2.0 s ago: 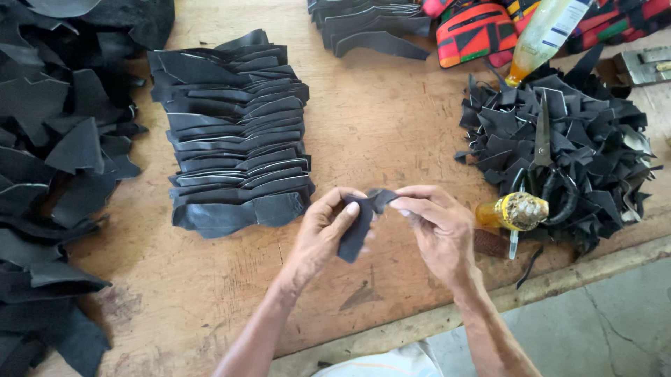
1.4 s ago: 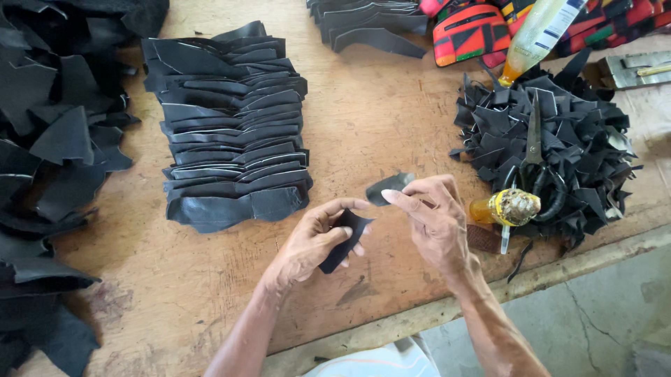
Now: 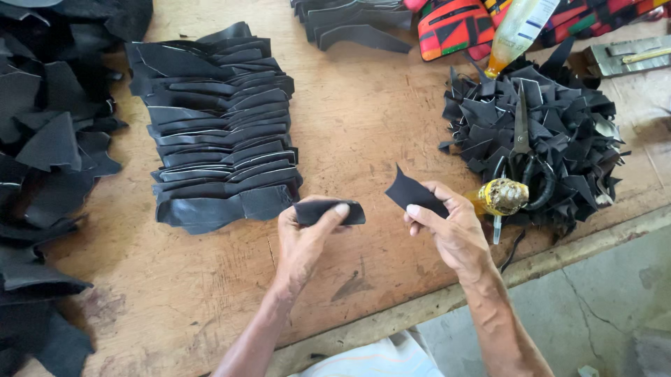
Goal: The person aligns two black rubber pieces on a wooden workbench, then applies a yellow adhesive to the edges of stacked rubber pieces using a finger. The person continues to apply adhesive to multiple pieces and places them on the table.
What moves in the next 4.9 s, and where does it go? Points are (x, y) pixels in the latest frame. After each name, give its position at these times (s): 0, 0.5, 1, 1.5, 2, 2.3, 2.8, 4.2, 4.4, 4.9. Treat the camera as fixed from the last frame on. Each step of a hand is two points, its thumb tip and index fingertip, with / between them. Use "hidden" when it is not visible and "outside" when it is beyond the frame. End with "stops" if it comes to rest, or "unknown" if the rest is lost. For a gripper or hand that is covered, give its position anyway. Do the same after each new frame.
black rubber piece with pointed concave end: (415, 196) (389, 195) (393, 192) (388, 204) (407, 184) (403, 196) (430, 205) (398, 229) (412, 239) (403, 239)
glossy black rubber piece with rounded end: (328, 213) (342, 219) (368, 214) (353, 231) (360, 202) (342, 209) stops
left hand: (344, 209)/(346, 205) (357, 209)/(349, 211) (370, 220)/(371, 201) (373, 233)/(361, 236) (348, 218)/(349, 186) (345, 197)/(360, 201) (357, 206)/(362, 214) (366, 217)/(357, 198) (364, 214)/(355, 196) (361, 216)/(350, 199)
right hand: (413, 211)/(410, 196) (378, 209)/(390, 190) (384, 210)/(396, 189) (379, 222)/(388, 200) (396, 200)/(409, 185) (408, 206)/(410, 198) (437, 204)/(425, 200) (399, 229)/(392, 216) (405, 228)/(397, 210) (393, 225)/(384, 211)

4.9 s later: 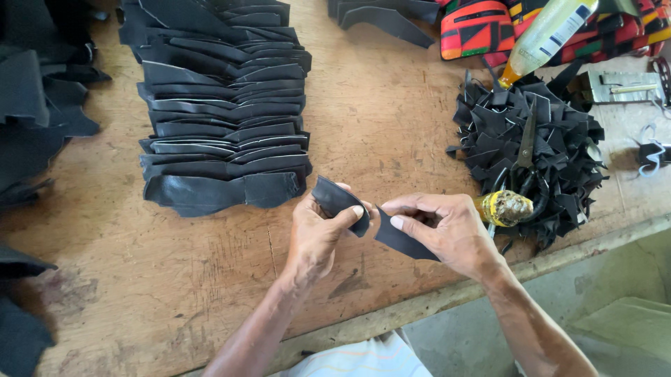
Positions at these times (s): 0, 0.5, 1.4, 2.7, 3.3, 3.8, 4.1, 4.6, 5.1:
black rubber piece with pointed concave end: (403, 238) (399, 237) (410, 240) (406, 215) (406, 215) (406, 215) (406, 215) (399, 221) (396, 236)
glossy black rubber piece with rounded end: (340, 204) (340, 206) (349, 210) (347, 291) (347, 296) (354, 254) (332, 241) (331, 208) (336, 210)
left hand: (360, 210)/(350, 191) (363, 209)/(351, 200) (364, 213)/(356, 206) (360, 301)/(360, 285) (366, 306)/(357, 291) (335, 249)/(335, 219) (346, 240)/(353, 233) (348, 214)/(346, 198) (353, 218)/(353, 202)
right hand: (394, 222)/(385, 207) (390, 222)/(382, 203) (406, 233)/(396, 200) (364, 300)/(367, 287) (362, 300)/(365, 294) (380, 257)/(384, 248) (373, 247)/(382, 224) (389, 221)/(393, 202) (393, 226)/(385, 213)

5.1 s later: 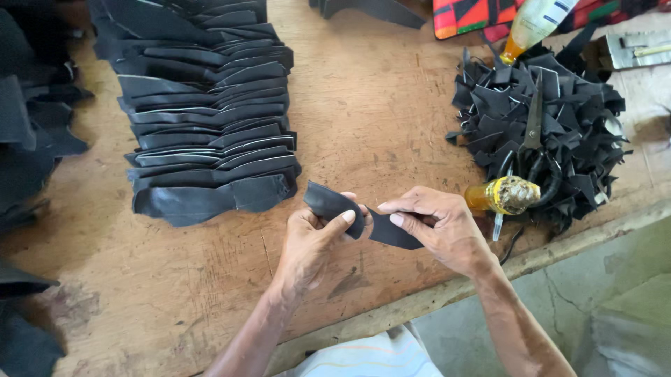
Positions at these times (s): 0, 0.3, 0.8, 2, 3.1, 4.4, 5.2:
black rubber piece with pointed concave end: (394, 231) (392, 231) (391, 230) (389, 229) (394, 224) (391, 219) (376, 230)
glossy black rubber piece with rounded end: (334, 207) (335, 208) (337, 206) (338, 206) (339, 205) (335, 201) (330, 193)
left hand: (352, 215)/(352, 198) (352, 214)/(354, 200) (354, 215)/(360, 207) (351, 209)/(358, 201) (297, 189)/(348, 194) (348, 212)/(352, 194) (357, 217)/(358, 200)
right hand: (393, 221)/(384, 208) (393, 220)/(379, 207) (392, 220)/(377, 208) (389, 220)/(375, 206) (390, 208)/(380, 194) (386, 205)/(379, 190) (381, 217)/(378, 202)

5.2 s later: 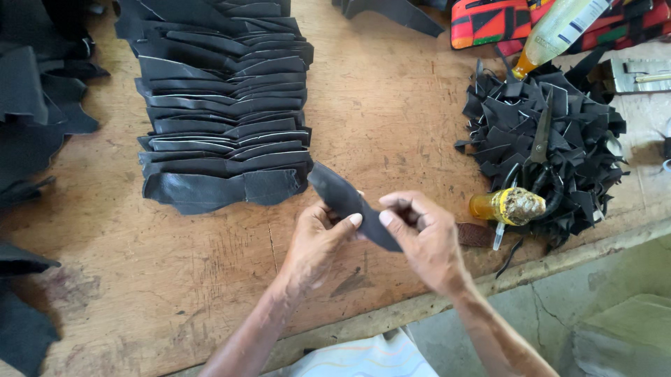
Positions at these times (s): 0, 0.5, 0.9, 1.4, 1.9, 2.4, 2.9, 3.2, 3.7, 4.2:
black rubber piece with pointed concave end: (381, 231) (338, 274) (348, 198) (339, 200) (341, 205) stops
glossy black rubber piece with rounded end: (335, 192) (395, 246) (401, 219) (399, 224) (403, 225) stops
left hand: (361, 217)/(363, 201) (373, 254)/(386, 228) (339, 195)/(362, 174) (366, 206)/(364, 194) (369, 208)/(365, 196) (367, 209)/(363, 197) (366, 207)/(362, 195) (369, 203)/(367, 193) (371, 210)/(367, 196) (369, 209)/(365, 195)
right hand: (385, 220)/(383, 204) (390, 243)/(384, 213) (401, 211)/(395, 194) (387, 216)/(387, 205) (391, 215)/(390, 211) (391, 218)/(391, 211) (389, 216)/(389, 208) (394, 213)/(392, 208) stops

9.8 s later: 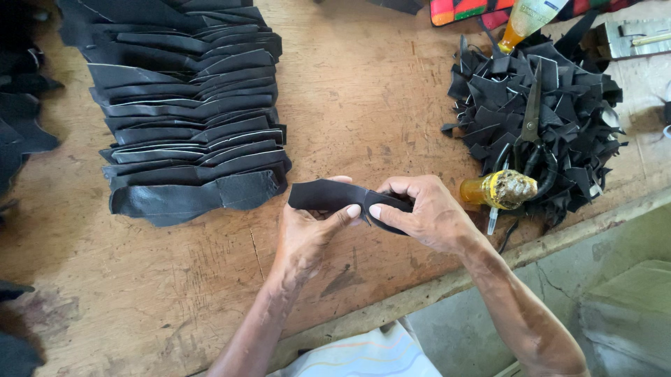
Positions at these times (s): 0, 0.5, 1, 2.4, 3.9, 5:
black rubber piece with pointed concave end: (326, 195) (324, 193) (327, 196) (406, 223) (393, 229) (388, 227)
glossy black rubber piece with rounded end: (391, 213) (388, 210) (386, 212) (342, 200) (336, 196) (332, 186)
left hand: (360, 211)/(350, 185) (356, 209)/(345, 180) (359, 212)/(347, 182) (353, 207)/(349, 199) (360, 210)/(353, 194) (356, 204)/(346, 189)
right hand: (376, 212)/(375, 206) (372, 208)/(373, 201) (372, 210)/(373, 205) (401, 213)/(392, 196) (377, 209)/(372, 191) (373, 201)/(376, 176)

